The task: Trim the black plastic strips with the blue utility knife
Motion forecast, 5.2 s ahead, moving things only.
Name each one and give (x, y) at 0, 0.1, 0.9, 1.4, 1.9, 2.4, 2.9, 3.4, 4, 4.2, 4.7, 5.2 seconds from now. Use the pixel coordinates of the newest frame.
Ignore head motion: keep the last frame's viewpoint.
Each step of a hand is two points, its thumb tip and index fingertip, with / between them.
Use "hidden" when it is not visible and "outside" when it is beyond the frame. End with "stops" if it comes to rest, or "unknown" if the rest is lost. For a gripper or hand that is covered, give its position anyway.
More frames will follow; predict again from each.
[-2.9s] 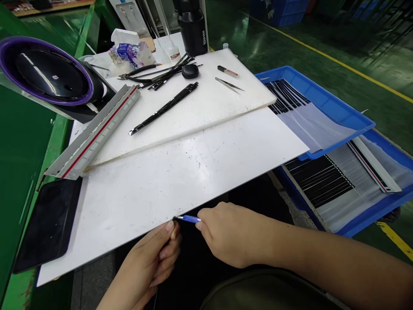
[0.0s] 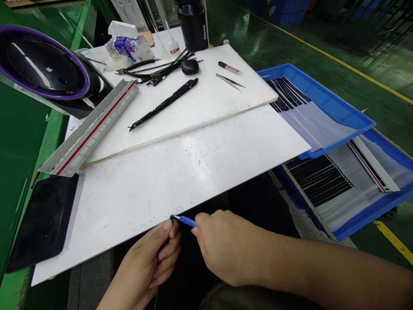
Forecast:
blue utility knife: (190, 222) (190, 222) (191, 224) (208, 215) (207, 219) (186, 219) (183, 219) (202, 223) (185, 214) (181, 215) (174, 221) (178, 220)
black plastic strip: (161, 257) (162, 256) (166, 258) (157, 254) (157, 268) (156, 267) (156, 265) (156, 266) (160, 260) (158, 257) (152, 268) (151, 268)
left hand: (177, 221)/(174, 240) (176, 221)/(174, 240) (175, 218)/(176, 238) (162, 231)/(160, 253) (169, 228)/(173, 249) (171, 219)/(173, 239) (172, 220)/(174, 239) (173, 220)/(173, 241) (169, 227)/(178, 234) (164, 224)/(176, 232) (169, 223)/(173, 239) (168, 225)/(172, 242)
right hand: (198, 232)/(204, 241) (198, 232)/(204, 239) (198, 234)/(202, 241) (211, 224)/(207, 228) (213, 229)/(198, 217) (206, 229)/(183, 216) (207, 231)/(182, 218) (212, 236)/(182, 218) (212, 229)/(185, 213) (209, 229)/(182, 214) (200, 232)/(175, 220) (208, 232)/(180, 219)

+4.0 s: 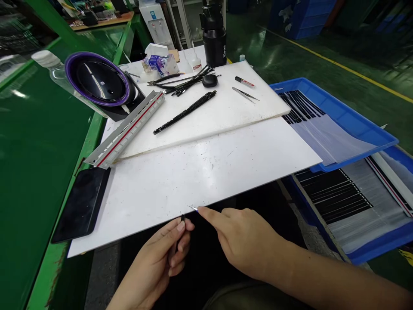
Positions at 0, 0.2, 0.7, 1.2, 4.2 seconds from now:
blue utility knife: (199, 210) (196, 211) (190, 215) (192, 214) (243, 149)
black plastic strip: (176, 248) (173, 246) (168, 254) (168, 254) (194, 166)
left hand: (185, 219)/(191, 228) (180, 217)/(189, 226) (184, 216)/(186, 232) (184, 218)/(185, 235) (89, 178)/(85, 172)
right hand: (222, 228)/(199, 209) (219, 227)/(196, 210) (211, 228)/(189, 214) (218, 230)/(193, 214) (265, 148)/(259, 148)

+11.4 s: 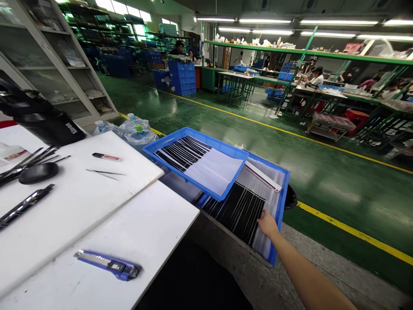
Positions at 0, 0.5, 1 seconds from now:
right hand: (255, 216)/(258, 213) (256, 213)/(259, 210) (216, 224)/(209, 217)

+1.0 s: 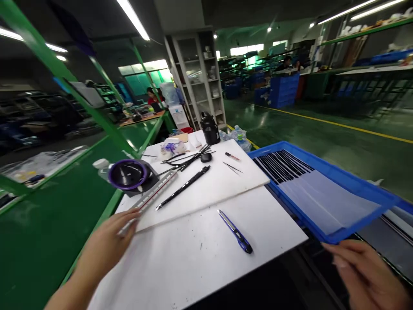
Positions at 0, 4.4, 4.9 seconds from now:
blue utility knife: (236, 232) (235, 229) (242, 252)
right hand: (339, 260)/(326, 244) (238, 235)/(235, 228) unknown

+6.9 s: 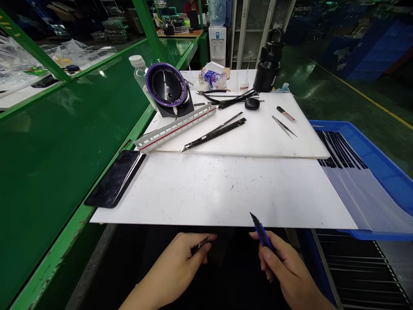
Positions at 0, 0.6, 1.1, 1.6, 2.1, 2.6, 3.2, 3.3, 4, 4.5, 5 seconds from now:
blue utility knife: (263, 239) (258, 243) (257, 247) (253, 250) (251, 258) (248, 259) (236, 250) (237, 248) (236, 237) (219, 235) (215, 233)
black plastic strip: (196, 249) (174, 244) (162, 259) (160, 268) (163, 290) (163, 281) (177, 259) (176, 257) (177, 262) (184, 259) (188, 254)
left hand: (212, 243)/(216, 256) (187, 237)/(189, 247) (162, 259)/(183, 234) (153, 284)/(183, 254) (180, 292)/(203, 275) (187, 277)/(200, 257) (186, 233)/(192, 249) (184, 231)/(191, 246) (192, 229)/(198, 246) (201, 223)/(201, 245) (201, 223)/(200, 249)
right hand: (263, 245)/(249, 235) (257, 251)/(246, 240) (254, 254)/(245, 243) (248, 258)/(238, 250) (247, 265)/(235, 256) (243, 268)/(232, 260) (242, 262)/(224, 243) (242, 260)/(225, 245) (243, 252)/(228, 222) (230, 253)/(214, 223) (231, 252)/(209, 224)

